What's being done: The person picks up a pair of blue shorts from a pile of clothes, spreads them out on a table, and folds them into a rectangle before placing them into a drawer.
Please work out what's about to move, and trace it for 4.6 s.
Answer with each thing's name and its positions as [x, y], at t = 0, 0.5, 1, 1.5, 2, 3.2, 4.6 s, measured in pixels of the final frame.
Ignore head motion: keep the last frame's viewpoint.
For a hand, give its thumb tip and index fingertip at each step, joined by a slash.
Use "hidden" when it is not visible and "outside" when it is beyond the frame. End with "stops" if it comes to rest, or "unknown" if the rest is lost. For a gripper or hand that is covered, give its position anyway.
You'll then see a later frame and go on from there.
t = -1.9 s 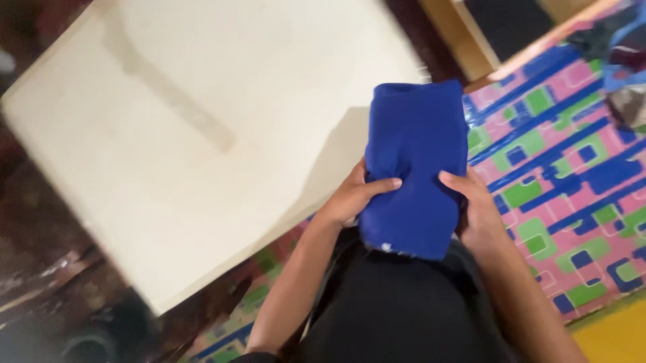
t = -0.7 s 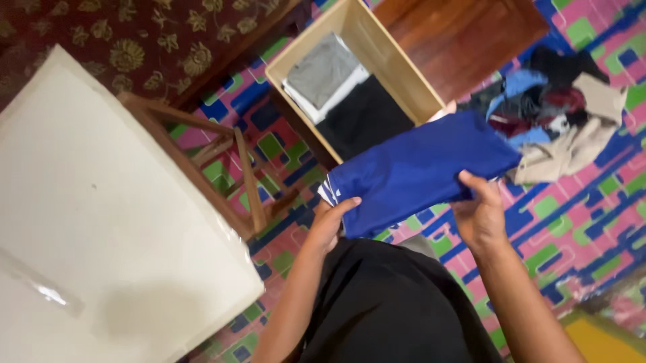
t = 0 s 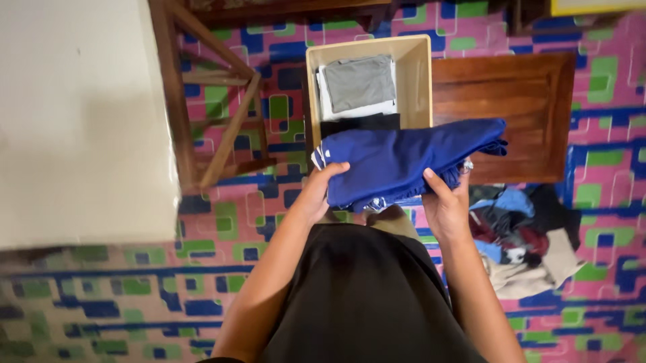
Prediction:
blue shorts with white stripes: [399, 164] [441, 135] [407, 154] [410, 152] [427, 182] [421, 195] [67, 31]
left hand: [344, 165]/[352, 158] [353, 159]/[373, 155] [331, 153]/[367, 149] [351, 170]/[375, 166] [379, 195]/[391, 197] [401, 220]/[402, 216] outside
right hand: [425, 173]/[447, 146] [455, 161]/[464, 122] [438, 163]/[443, 135] [441, 164]/[451, 144] [448, 198]/[464, 173] [451, 206]/[452, 195] [26, 7]/outside

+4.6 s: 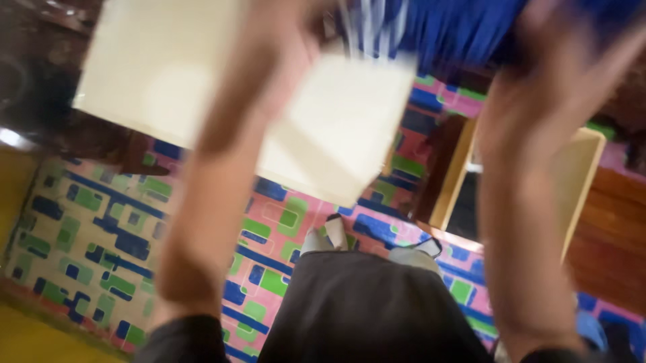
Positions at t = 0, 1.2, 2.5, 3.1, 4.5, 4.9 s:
blue shorts with white stripes: [444, 28] outside [297, 36] [299, 41] [268, 82] [266, 78]
left hand: [311, 28]/outside outside [261, 110]/[258, 124] [255, 122]/[257, 94] [230, 71]/[222, 60] [246, 87]/[232, 61]
right hand: [503, 11]/outside outside [354, 113]/[365, 112] [340, 131]/[341, 108] [327, 59]/[340, 43] [296, 92]/[312, 60]

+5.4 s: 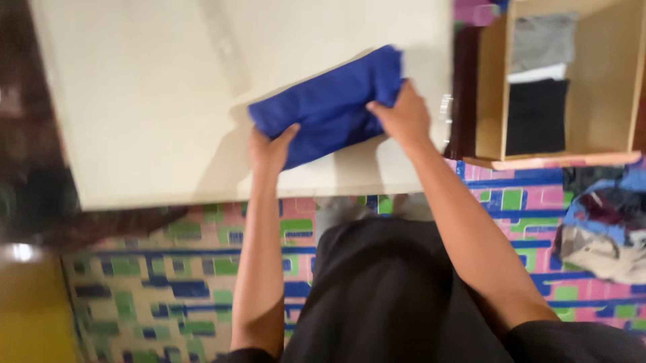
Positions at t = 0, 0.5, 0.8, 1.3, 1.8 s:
blue shorts with white stripes: [329, 107] [573, 165] [614, 155] [614, 144] [614, 144]
left hand: [296, 124]/[271, 117] [502, 167]/[487, 145] [541, 154]/[523, 133] [496, 178]/[479, 158] [540, 155]/[532, 127]
right hand: [368, 104]/[396, 86] [589, 176]/[595, 167] [626, 168]/[627, 161] [575, 178]/[590, 158] [612, 192]/[627, 180]

